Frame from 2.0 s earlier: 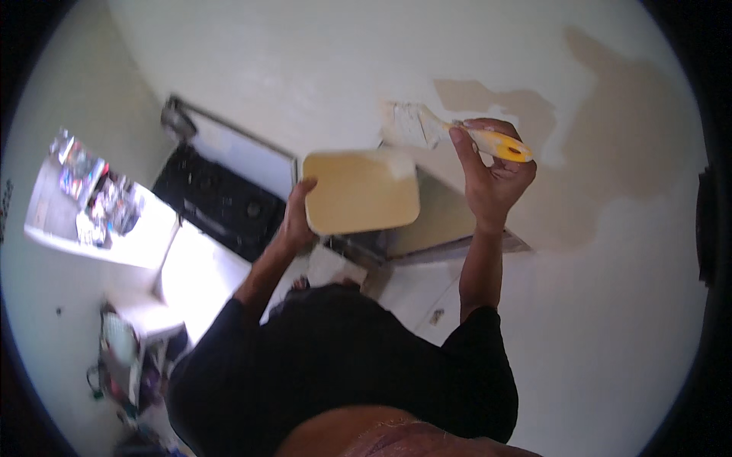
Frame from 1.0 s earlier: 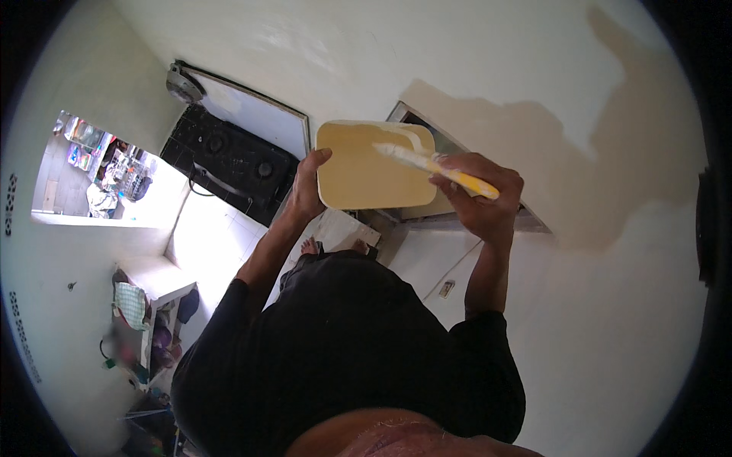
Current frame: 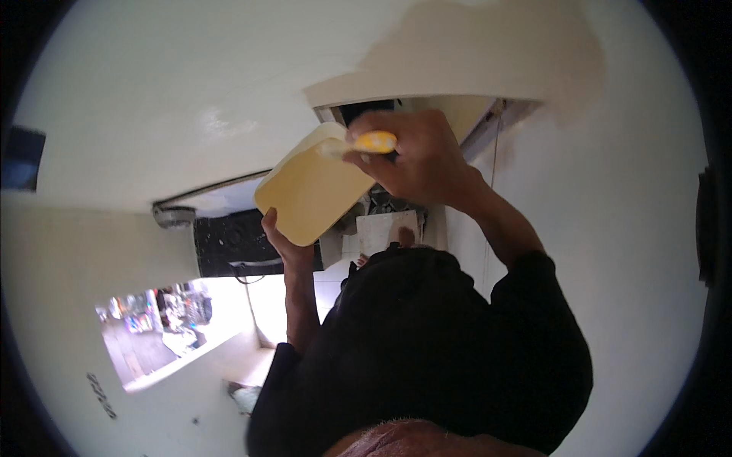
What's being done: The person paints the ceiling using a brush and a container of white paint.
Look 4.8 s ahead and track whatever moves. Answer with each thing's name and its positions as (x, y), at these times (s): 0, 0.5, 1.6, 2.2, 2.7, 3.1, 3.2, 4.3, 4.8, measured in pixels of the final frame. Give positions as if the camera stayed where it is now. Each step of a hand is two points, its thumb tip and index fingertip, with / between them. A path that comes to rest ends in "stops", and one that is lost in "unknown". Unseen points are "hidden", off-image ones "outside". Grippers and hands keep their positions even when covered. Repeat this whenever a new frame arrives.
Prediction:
rectangular plastic paint container: (315, 184) (342, 169) (336, 173) (312, 188) (289, 202) (288, 218) (287, 228) (272, 248) (273, 244)
yellow-handled paintbrush: (352, 145) (349, 178) (303, 145) (268, 131) hidden hidden hidden (64, 91) outside
left hand: (281, 205)/(292, 191) (307, 195)/(313, 182) (287, 191)/(307, 180) (271, 209)/(289, 192) (254, 233)/(268, 211) (255, 248)/(269, 224) (256, 258)/(269, 233) (247, 279)/(258, 261) (247, 277)/(260, 255)
right hand: (356, 159)/(360, 143) (357, 178)/(346, 164) (308, 150)/(310, 135) (267, 140)/(273, 122) unknown

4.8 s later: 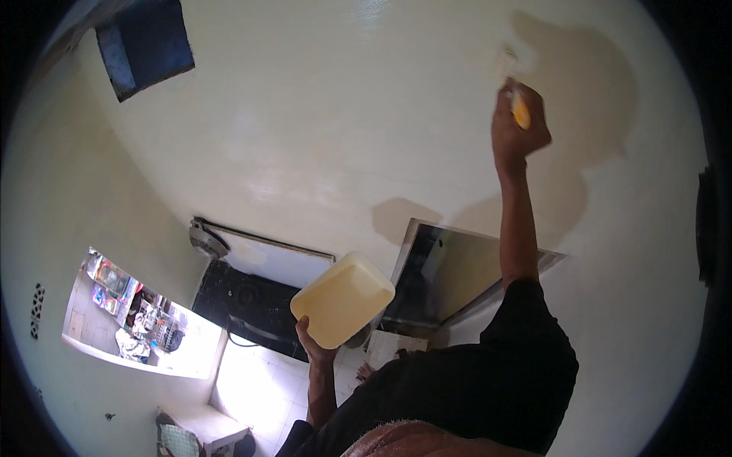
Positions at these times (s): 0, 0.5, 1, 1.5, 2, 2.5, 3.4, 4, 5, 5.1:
rectangular plastic paint container: (343, 300) (330, 303) (332, 308) (338, 296) (379, 276) (404, 266) (418, 275) (415, 263) stops
yellow-handled paintbrush: (512, 90) (293, 64) (421, 44) (428, 16) (583, 159) (425, 241) (439, 241) (459, 261) (456, 227) (475, 209)
left hand: (305, 318)/(324, 305) (293, 323)/(309, 311) (295, 328)/(311, 315) (310, 312)/(316, 305) (334, 280)/(353, 271) (364, 266)/(385, 261) (382, 272)/(399, 273) (377, 263)/(392, 262) stops
right hand: (504, 85)/(510, 84) (297, 77)/(289, 69) (412, 39)/(420, 40) (418, 12)/(428, 7) (572, 145)/(584, 148) (422, 245)/(427, 235) (443, 253)/(445, 238) (459, 264)/(464, 253) (456, 234)/(460, 223) (470, 213)/(476, 206)

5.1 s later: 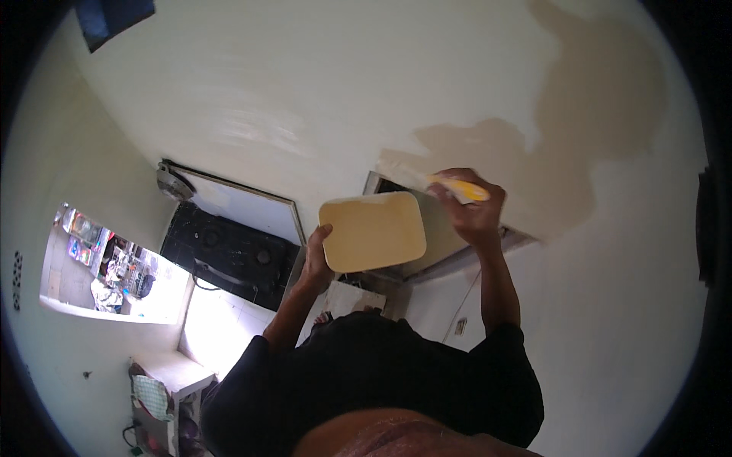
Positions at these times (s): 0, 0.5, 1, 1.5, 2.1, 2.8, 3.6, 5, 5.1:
rectangular plastic paint container: (373, 232) (322, 243) (298, 253) (285, 253) (295, 255) (294, 262) (289, 252) (392, 249) (388, 245)
yellow-handled paintbrush: (440, 183) (294, 29) (519, 110) (282, 28) (415, 31) (537, 92) (487, 108) (439, 223) (445, 229)
left hand: (329, 227)/(348, 228) (281, 252)/(304, 242) (258, 264)/(278, 253) (261, 268)/(266, 260) (254, 266)/(272, 254) (257, 273)/(275, 265) (268, 276)/(254, 256) (347, 239)/(361, 237) (346, 237)/(360, 237)
right hand: (434, 187)/(443, 179) (294, 38)/(302, 26) (512, 99)/(524, 97) (284, 40)/(281, 34) (401, 30)/(403, 23) (531, 84)/(536, 84) (483, 114)/(490, 109) (437, 233)/(444, 223) (444, 239)/(451, 229)

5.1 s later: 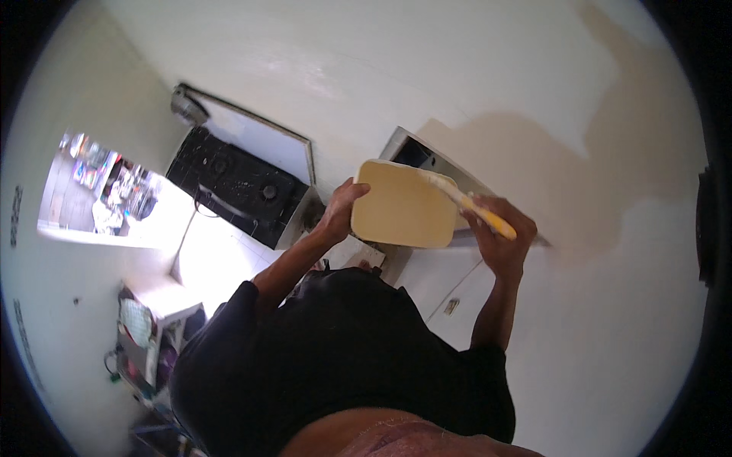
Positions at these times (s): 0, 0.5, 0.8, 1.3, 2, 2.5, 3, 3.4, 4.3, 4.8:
rectangular plastic paint container: (404, 205) (407, 193) (408, 204) (396, 198) (392, 201) (401, 203) (409, 187) (420, 196) (418, 190) (397, 188)
yellow-handled paintbrush: (469, 205) (448, 221) (458, 187) (432, 239) (462, 213) (453, 184) (454, 219) (502, 214) (598, 135) (652, 226)
left hand: (363, 187)/(376, 190) (373, 177)/(382, 184) (369, 186)/(377, 189) (356, 180)/(375, 183) (348, 179)/(371, 177) (366, 173)/(386, 172) (371, 161)/(394, 165) (377, 167)/(398, 171) (378, 163)/(397, 167) (351, 163)/(373, 165)
right hand: (465, 215)/(475, 206) (452, 223)/(460, 212) (455, 193)/(462, 183) (428, 250)/(439, 235) (453, 224)/(461, 209) (446, 196)/(454, 182) (449, 234)/(456, 218) (496, 213)/(506, 213) (598, 138)/(603, 142) (653, 223)/(653, 229)

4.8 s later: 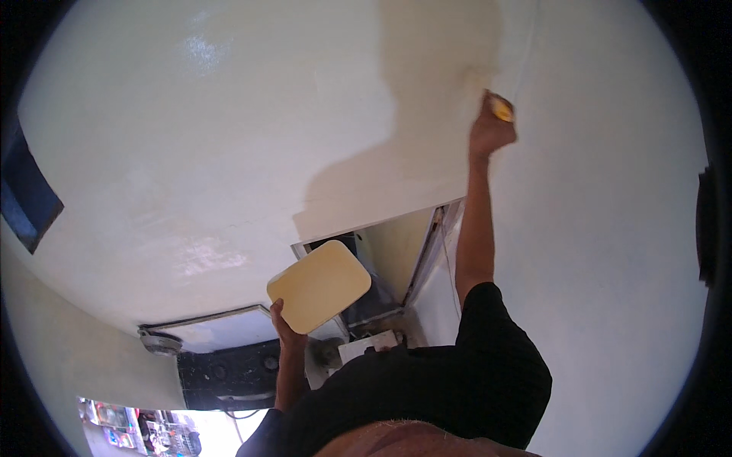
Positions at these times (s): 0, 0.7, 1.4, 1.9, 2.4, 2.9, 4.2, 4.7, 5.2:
rectangular plastic paint container: (319, 287) (308, 296) (304, 297) (312, 296) (315, 297) (321, 301) (347, 279) stops
yellow-handled paintbrush: (488, 96) (493, 78) (441, 47) (301, 79) (323, 264) (327, 267) (393, 253) (399, 249) (364, 282)
left hand: (277, 299)/(292, 288) (266, 310)/(282, 296) (264, 313)/(278, 297) (272, 310)/(286, 297) (273, 311)/(289, 298) (280, 308)/(296, 295) (301, 288)/(320, 281) (303, 290)/(323, 280) (308, 283)/(326, 274)
right hand: (486, 93)/(492, 96) (491, 73)/(494, 72) (442, 44)/(451, 48) (294, 85)/(298, 80) (316, 270)/(324, 258) (323, 277)/(330, 263) (389, 255)/(398, 245) (399, 255)/(404, 245) (369, 289)/(370, 276)

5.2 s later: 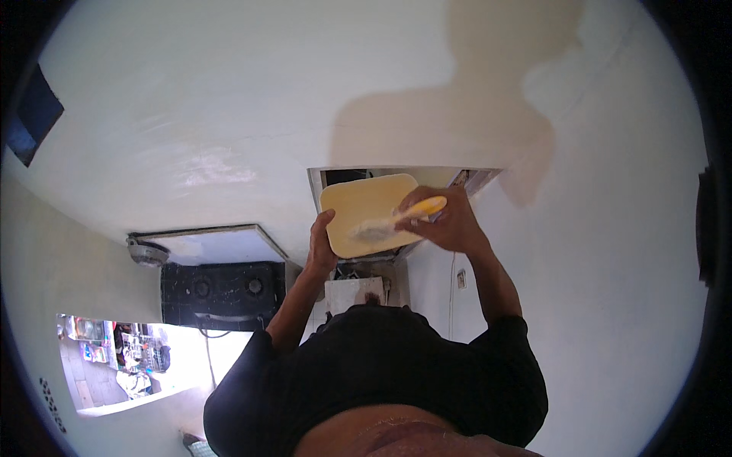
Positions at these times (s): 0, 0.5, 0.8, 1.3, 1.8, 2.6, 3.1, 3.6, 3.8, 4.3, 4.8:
rectangular plastic paint container: (372, 215) (369, 220) (366, 208) (329, 221) (311, 228) (300, 240) (298, 243) stops
yellow-handled paintbrush: (398, 219) (417, 185) (403, 225) (363, 66) (517, 99) (538, 100) (343, 70) (429, 82) (253, 74) (503, 74) (279, 125)
left hand: (327, 209)/(347, 204) (325, 213)/(343, 208) (321, 204)/(341, 197) (285, 226)/(303, 220) (266, 235)/(284, 224) (255, 251)/(271, 239) (261, 251)/(277, 246) (269, 259)/(273, 250) (270, 252)/(282, 249) (256, 266)/(274, 254) (263, 261)/(282, 249)
right hand: (401, 227)/(406, 214) (417, 196)/(424, 183) (406, 234)/(408, 222) (367, 71)/(376, 68) (512, 96)/(518, 95) (530, 94)/(536, 95) (339, 79)/(345, 72) (420, 82)/(428, 77) (252, 85)/(250, 78) (500, 68)/(503, 70) (272, 127)/(280, 118)

